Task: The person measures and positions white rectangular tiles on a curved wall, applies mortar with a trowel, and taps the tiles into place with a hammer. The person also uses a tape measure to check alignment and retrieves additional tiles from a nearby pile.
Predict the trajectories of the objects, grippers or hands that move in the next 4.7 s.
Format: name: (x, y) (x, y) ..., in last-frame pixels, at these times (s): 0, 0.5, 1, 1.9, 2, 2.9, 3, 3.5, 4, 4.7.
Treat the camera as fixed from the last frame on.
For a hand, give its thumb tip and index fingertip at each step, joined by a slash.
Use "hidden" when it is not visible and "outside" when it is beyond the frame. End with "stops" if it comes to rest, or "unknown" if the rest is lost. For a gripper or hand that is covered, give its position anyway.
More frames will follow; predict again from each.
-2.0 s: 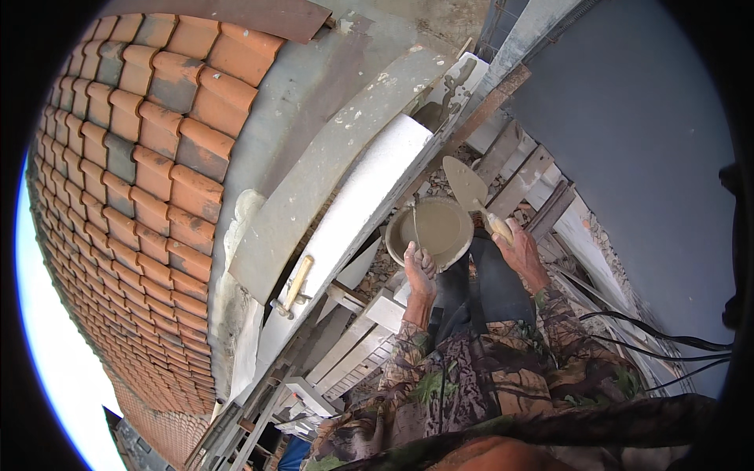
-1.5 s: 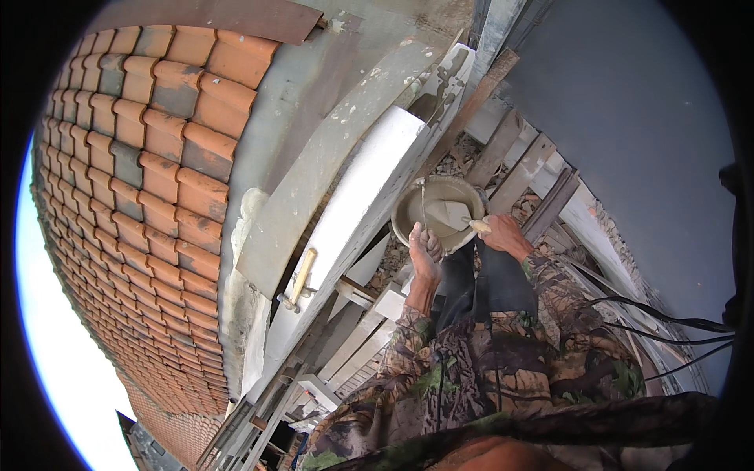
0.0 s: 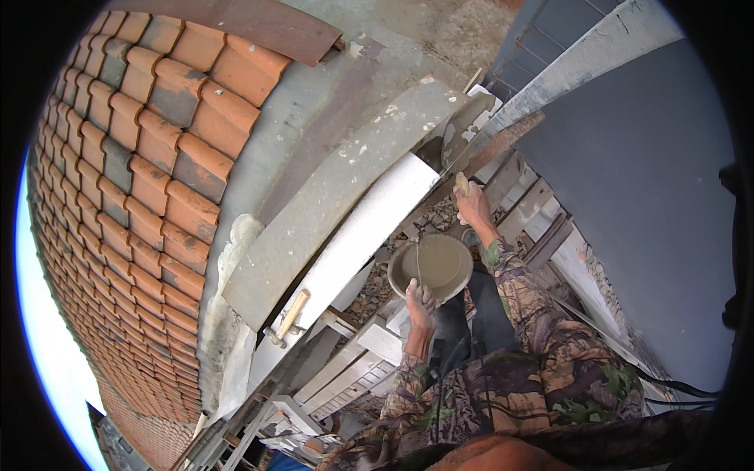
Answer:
trowel with wooden handle: (456, 162) (473, 208) (457, 259) (467, 128) (469, 129) (457, 161) (457, 152) (458, 146) (464, 134) (472, 246)
left hand: (409, 280)/(422, 300) (414, 272)/(425, 289) (422, 270)/(433, 290) (411, 277)/(423, 296) (410, 278)/(422, 296) (411, 275)/(422, 293) (410, 276)/(421, 294) (411, 280)/(422, 295) (411, 278)/(423, 295) (420, 267)/(430, 286)
right hand: (455, 187)/(463, 191) (488, 250)/(493, 238) (481, 281)/(485, 271) (469, 133)/(463, 138) (470, 137)/(464, 143) (459, 168)/(457, 174) (458, 159)/(457, 165) (462, 137)/(456, 143) (464, 140)/(463, 148) (499, 273)/(500, 259)

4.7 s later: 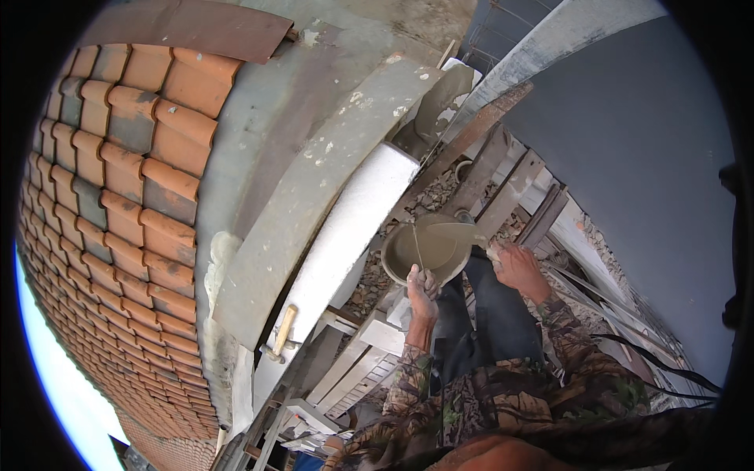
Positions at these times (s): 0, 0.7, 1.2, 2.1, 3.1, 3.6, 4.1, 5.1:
round mortar bucket: (425, 251) (440, 240) (434, 245) (443, 255) (443, 258) (456, 241) (464, 239) (447, 256)
trowel with wooden handle: (464, 235) (476, 211) (440, 140) (463, 241) (425, 169) (476, 225) (484, 227) (428, 183)
left hand: (410, 266)/(424, 284) (415, 257)/(430, 276) (409, 262)/(426, 281) (407, 271)/(424, 294) (409, 279)/(429, 294) (423, 264)/(443, 283) (428, 258)/(445, 280) (418, 268)/(433, 288)
right hand: (497, 262)/(496, 246) (502, 249)/(500, 236) (445, 176)/(452, 169) (495, 261)/(494, 260) (441, 214)/(441, 195) (503, 249)/(499, 238) (523, 243)/(520, 243) (444, 228)/(443, 204)

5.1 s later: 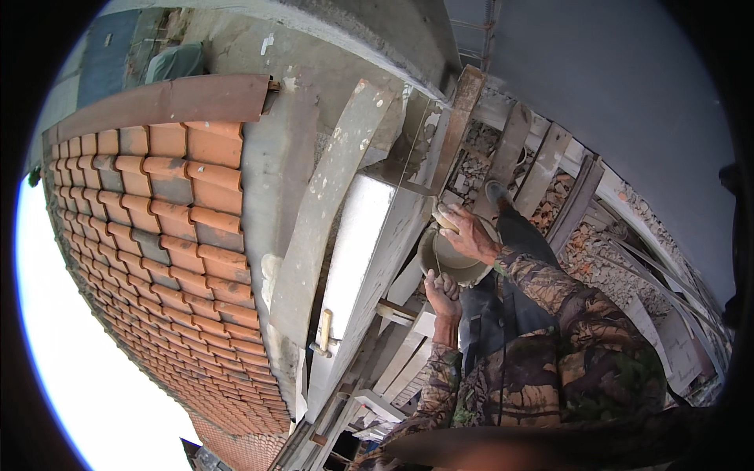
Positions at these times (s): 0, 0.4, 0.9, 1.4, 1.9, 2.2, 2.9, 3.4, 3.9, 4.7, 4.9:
round mortar bucket: (454, 257) (457, 243) (458, 241) (457, 245) (500, 209) (525, 183) (535, 165) stops
trowel with wooden handle: (422, 192) (482, 223) (474, 218) (446, 200) (503, 212) (533, 182) (551, 171) stops
white block with broken edge and nail: hidden hidden hidden hidden hidden hidden hidden (458, 324) (458, 324) (460, 345) (447, 369)
left hand: (428, 270)/(444, 287) (428, 263)/(444, 280) (422, 265)/(441, 281) (431, 264)/(449, 280) (487, 217)/(501, 231) (528, 204)/(532, 200) (425, 314)/(430, 317) (453, 310)/(457, 303) (501, 328)/(499, 336) (469, 350)/(463, 355) (456, 386)/(450, 378)
right hand: (446, 231)/(442, 208) (511, 246)/(505, 232) (512, 243)/(508, 235) (471, 245)/(468, 224) (521, 229)/(520, 222) (529, 185)/(523, 190) (527, 168)/(531, 169) (518, 174)/(519, 168) (497, 214)/(502, 209) (467, 267)/(473, 256) (453, 315)/(458, 302)

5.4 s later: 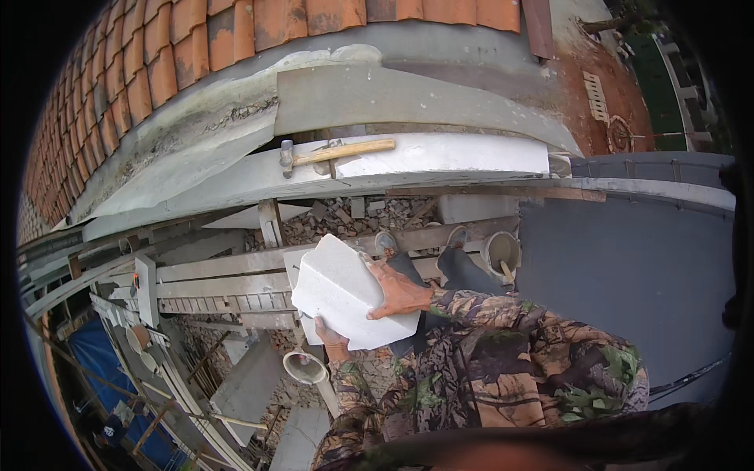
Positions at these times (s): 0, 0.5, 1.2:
white block with broken edge and nail: (353, 294) (400, 258) (493, 229)
left hand: (321, 318)/(326, 294) (343, 284)/(363, 254) (494, 261)/(458, 186)
right hand: (371, 318)/(369, 257) (427, 288)/(440, 225) (523, 261)/(510, 219)

